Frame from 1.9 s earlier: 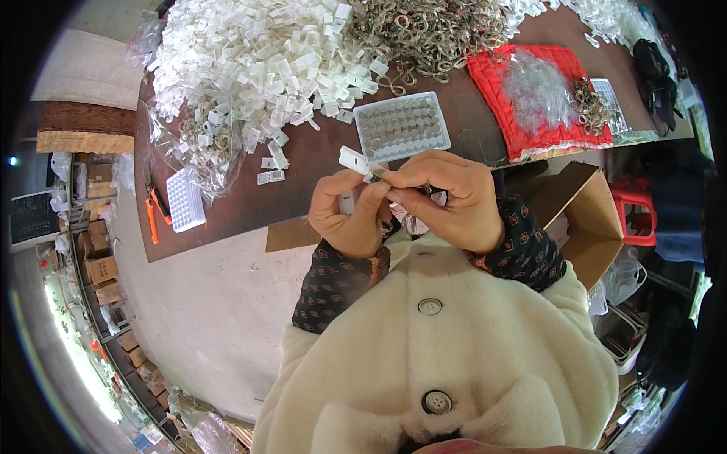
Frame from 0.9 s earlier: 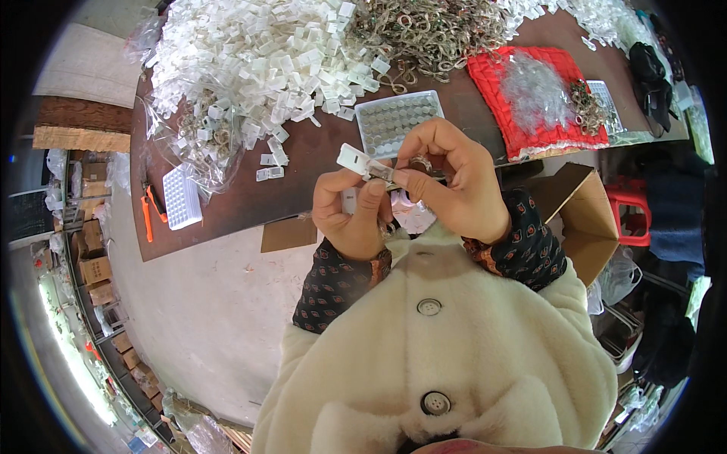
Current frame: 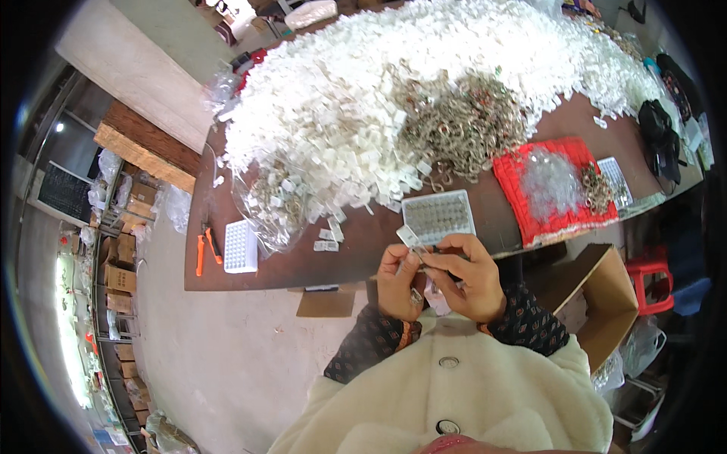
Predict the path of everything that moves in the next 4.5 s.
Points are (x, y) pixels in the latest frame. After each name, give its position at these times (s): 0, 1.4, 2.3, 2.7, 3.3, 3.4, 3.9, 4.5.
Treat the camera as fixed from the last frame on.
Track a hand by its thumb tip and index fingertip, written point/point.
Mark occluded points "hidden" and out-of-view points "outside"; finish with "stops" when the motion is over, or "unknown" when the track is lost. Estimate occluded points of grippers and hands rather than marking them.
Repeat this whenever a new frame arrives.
white plastic battery case: (411, 241) (419, 243) (422, 241) (421, 244) (420, 245) (420, 243) (392, 249) (408, 245)
coiled LED wire string: (429, 257) (427, 276) (433, 268) (441, 275) (435, 282) (434, 282) (408, 279) (420, 277)
left hand: (413, 256)/(410, 251) (411, 252)/(417, 249) (413, 251)/(422, 245) (416, 258)/(416, 249) (413, 259)/(414, 251) (414, 259)/(416, 252) (384, 260)/(388, 254) (405, 262)/(405, 256)
right hand: (434, 271)/(430, 258) (468, 224)/(465, 218) (465, 229)/(459, 222) (466, 228)/(466, 222) (441, 257)/(430, 246) (439, 251)/(424, 245) (432, 236)/(422, 227) (424, 248)/(421, 243)

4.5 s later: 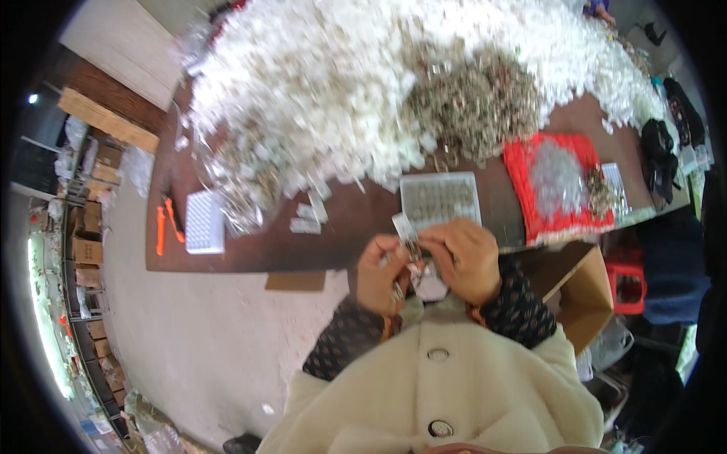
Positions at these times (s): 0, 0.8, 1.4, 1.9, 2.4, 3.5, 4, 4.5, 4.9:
white plastic battery case: (407, 234) (428, 239) (430, 253) (428, 256) (445, 258) (462, 245) (455, 253) (449, 259) (443, 255)
coiled LED wire string: (417, 270) (432, 284) (439, 281) (436, 284) (442, 295) (466, 272) (451, 276) (446, 281) (444, 281)
left hand: (401, 251)/(400, 244) (412, 254)/(417, 249) (408, 244)/(429, 238) (411, 261)/(439, 246) (435, 256)/(439, 260) (450, 244)/(457, 240) (443, 244)/(447, 242) (438, 250)/(440, 246) (431, 249)/(432, 244)
right hand: (428, 241)/(426, 235) (451, 236)/(441, 220) (441, 263)/(438, 254) (446, 271)/(441, 258) (533, 231)/(535, 219) (521, 227)/(523, 221) (473, 259)/(465, 252) (463, 265)/(457, 257) (457, 261)/(454, 257)

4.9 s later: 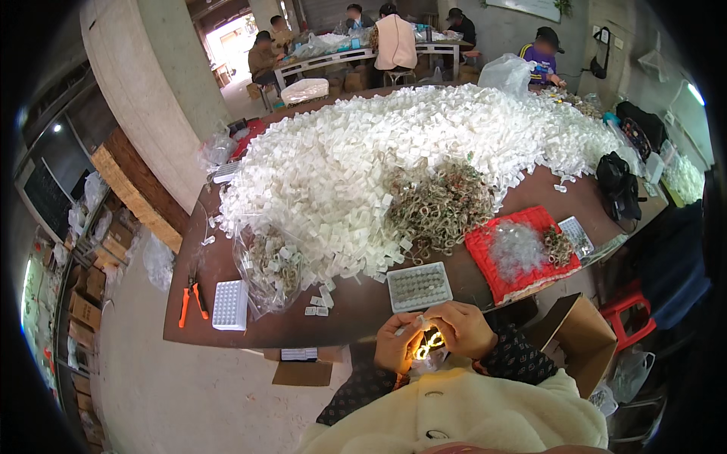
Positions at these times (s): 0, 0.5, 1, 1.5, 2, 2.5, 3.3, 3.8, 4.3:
white plastic battery case: (424, 321) (420, 322) (403, 330) hidden hidden hidden hidden hidden hidden
coiled LED wire string: (429, 344) (429, 343) (408, 352) hidden hidden hidden hidden hidden hidden
white plastic battery case: (317, 311) (317, 311) (317, 311) (317, 311) (323, 316) (342, 320) (364, 315) (369, 292) (370, 290)
coiled LED wire string: hidden hidden hidden hidden hidden hidden hidden (421, 271) (395, 303)
left hand: (415, 320)/(416, 317) (414, 325)/(414, 317) (400, 334)/(399, 326) (314, 347)/(315, 348) (324, 341)/(324, 341) (343, 324)/(348, 319) (369, 321)/(371, 315) (377, 303)/(378, 295) (380, 300)/(381, 295)
right hand: (433, 321)/(429, 317) (432, 322)/(432, 315) (415, 328)/(412, 325) (330, 318)/(327, 314) (339, 320)/(336, 316) (367, 317)/(366, 314) (423, 243)/(429, 242) (412, 270)/(411, 266) (393, 302)/(390, 291)

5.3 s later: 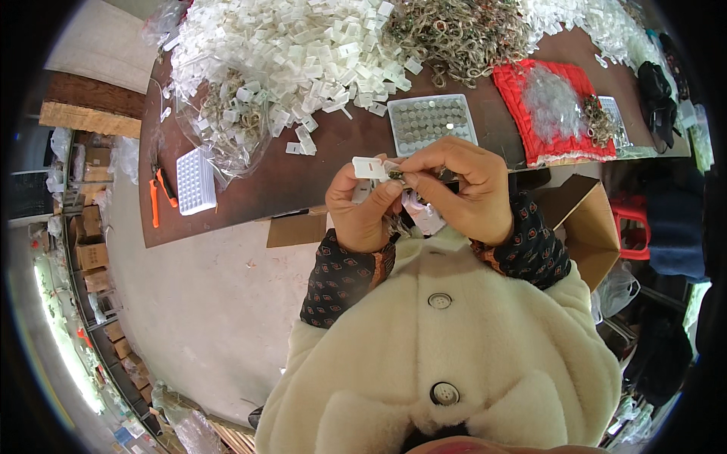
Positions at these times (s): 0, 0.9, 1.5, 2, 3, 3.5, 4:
white plastic battery case: (377, 169) (374, 155) (384, 157) (392, 161) (404, 152) (398, 156) (404, 156)
coiled LED wire string: (429, 180) (428, 176) (433, 180) (421, 189) (422, 203) (420, 192) (423, 202)
left hand: (391, 184)/(379, 155) (380, 174)/(366, 169) (381, 175)/(379, 168) (386, 175)/(389, 169) (394, 172)/(403, 165) (388, 169)/(393, 162) (397, 178)/(397, 169)
right hand: (416, 178)/(409, 165) (411, 180)/(400, 160) (407, 191)/(409, 173) (450, 134)/(443, 122) (431, 173)/(417, 158) (458, 128)/(451, 117) (422, 168)/(418, 158)

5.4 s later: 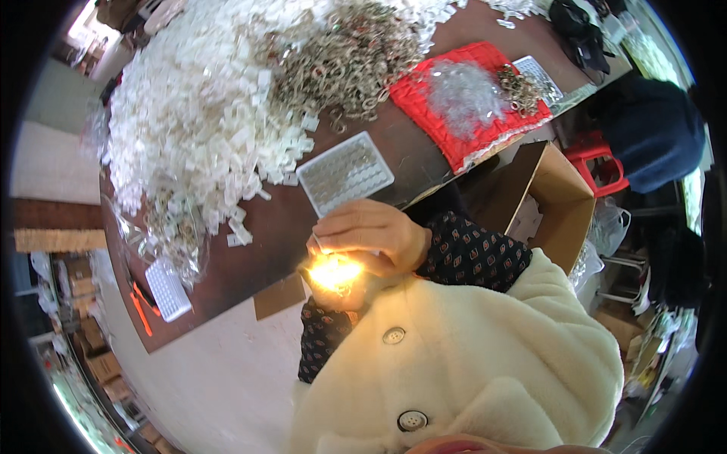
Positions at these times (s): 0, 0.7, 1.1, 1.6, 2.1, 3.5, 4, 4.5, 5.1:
white plastic battery case: (317, 243) (360, 228) (374, 218) (366, 225) (361, 228) hidden hidden hidden hidden
coiled LED wire string: (335, 270) (365, 257) (378, 258) (375, 258) (369, 261) hidden hidden hidden hidden
white plastic battery case: hidden hidden hidden hidden hidden (310, 120) (319, 137) (317, 211) (307, 221)
left hand: (301, 246)/(323, 225) (354, 231)/(358, 228) (358, 227)/(361, 216) (353, 227)/(358, 218) (349, 233)/(351, 224) (195, 239)/(178, 229) (288, 185)/(310, 178) (299, 218)/(315, 209) (298, 231)/(309, 224)
right hand: (342, 251)/(327, 244) (460, 150)/(460, 141) (434, 173)/(433, 171) (378, 221)/(377, 219) (373, 226)/(370, 224) (319, 129)/(321, 120) (343, 136)/(332, 134) (336, 146)/(319, 136) (337, 80)/(334, 73)

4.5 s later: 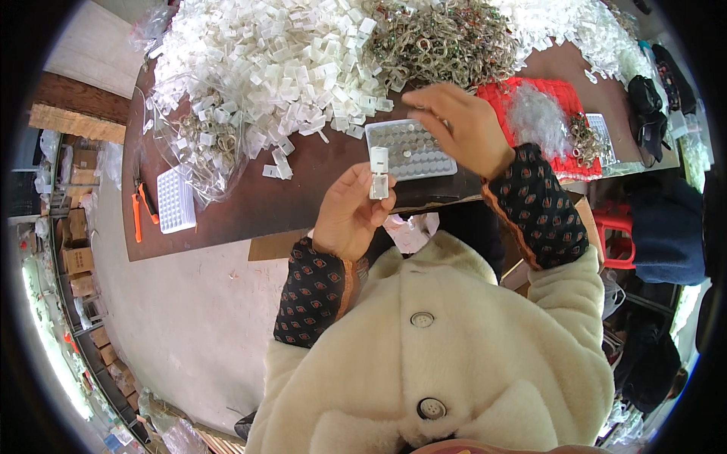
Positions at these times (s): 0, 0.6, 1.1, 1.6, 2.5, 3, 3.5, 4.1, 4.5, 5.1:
white plastic battery case: (379, 173) (363, 178) (388, 182) (389, 186) (397, 176) (392, 189) (380, 183) (376, 180) (384, 180) (373, 181)
coiled LED wire string: hidden hidden hidden (480, 120) (439, 196) (432, 201) (418, 208) (407, 218) (408, 212) (388, 226)
left hand: (359, 172)/(377, 169) (350, 185)/(362, 183) (376, 191)/(389, 182) (381, 195)/(389, 184) (405, 190)/(403, 170) (405, 205)/(390, 186) (394, 204)/(374, 189) (374, 204)/(363, 188) (383, 202)/(375, 189) (367, 198)/(366, 184)
right hand: (422, 118)/(410, 102) (438, 59)/(438, 50) (493, 143)/(497, 130) (482, 122)/(484, 112) (441, 183)/(438, 173) (429, 198)/(427, 189) (419, 211)/(410, 197) (403, 206)/(410, 193) (411, 212)/(408, 200) (412, 175)/(402, 160)

